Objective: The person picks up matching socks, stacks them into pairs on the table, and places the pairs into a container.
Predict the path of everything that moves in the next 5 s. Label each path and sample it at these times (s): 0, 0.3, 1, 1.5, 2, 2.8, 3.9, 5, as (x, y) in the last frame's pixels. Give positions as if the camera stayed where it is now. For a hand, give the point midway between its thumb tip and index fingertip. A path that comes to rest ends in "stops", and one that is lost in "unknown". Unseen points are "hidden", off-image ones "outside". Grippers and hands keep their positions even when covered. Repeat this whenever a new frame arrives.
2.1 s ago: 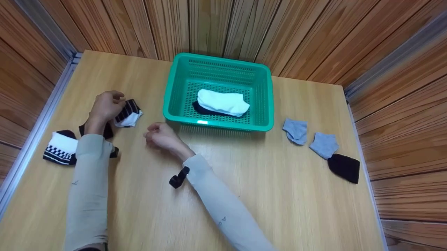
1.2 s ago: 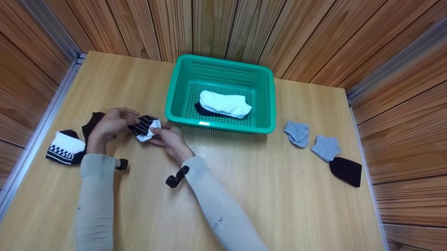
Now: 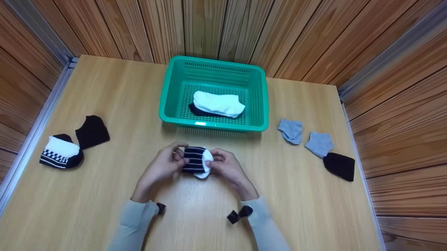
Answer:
black sock with white stripes: (197, 162) (211, 171) (213, 172) (212, 173) (215, 173) stops
left hand: (190, 154) (203, 167) (217, 165) (207, 165) (199, 167) (202, 171) (201, 173) (105, 146)
right hand: (209, 160) (223, 166) (222, 166) (226, 170) (244, 168) (242, 171) (240, 174) (249, 147)

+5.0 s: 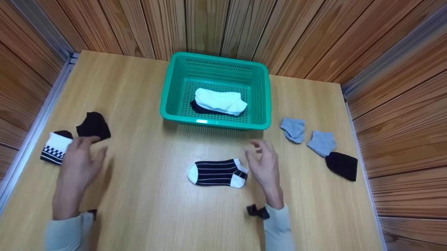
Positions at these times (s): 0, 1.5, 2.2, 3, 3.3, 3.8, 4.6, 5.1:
white and black checkered sock: (56, 146) (65, 147) (72, 151) (110, 150) (140, 151) (180, 159) (211, 176) (215, 175)
left hand: (106, 143) (60, 140) (66, 142) (109, 139) (139, 140) (182, 146) (214, 164) (215, 166)
right hand: (251, 146) (267, 88) (268, 88) (267, 89) (271, 85) (272, 99) (223, 170) (228, 170)

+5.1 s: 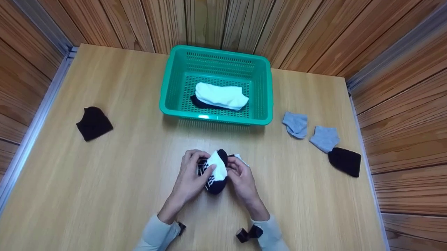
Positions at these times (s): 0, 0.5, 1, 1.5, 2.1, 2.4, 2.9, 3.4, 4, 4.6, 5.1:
left hand: (216, 162) (219, 168) (199, 169) (196, 172) (203, 185) (201, 184) (198, 171) (202, 161) (196, 162) (199, 164) (199, 160)
right hand: (228, 165) (227, 163) (241, 162) (243, 173) (233, 187) (237, 180) (242, 171) (245, 160) (246, 158) (243, 164) (243, 164)

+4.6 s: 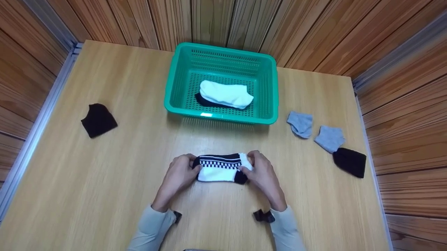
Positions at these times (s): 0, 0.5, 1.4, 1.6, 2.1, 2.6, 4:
white and black checkered sock: (221, 168) (220, 167) (223, 158) (225, 153) (228, 137) (231, 115) (226, 87)
left hand: (203, 162) (203, 158) (204, 148) (206, 143) (208, 127) (213, 109) (212, 76)
right hand: (247, 163) (247, 163) (252, 154) (256, 149) (260, 131) (258, 107) (249, 82)

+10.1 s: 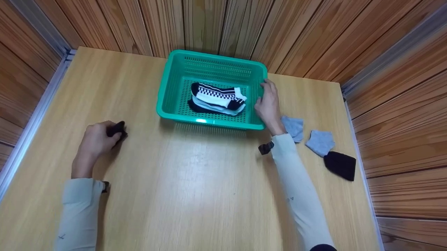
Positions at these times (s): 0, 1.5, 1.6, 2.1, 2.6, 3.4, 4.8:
plain black sock: (117, 129) (191, 148) (196, 151) (210, 162) (207, 178) (208, 181) (211, 170)
left hand: (123, 131) (198, 150) (205, 151) (216, 163) (207, 167) (210, 175) (195, 166)
right hand: (263, 91) (246, 142) (239, 148) (220, 161) (214, 174) (213, 174) (237, 171)

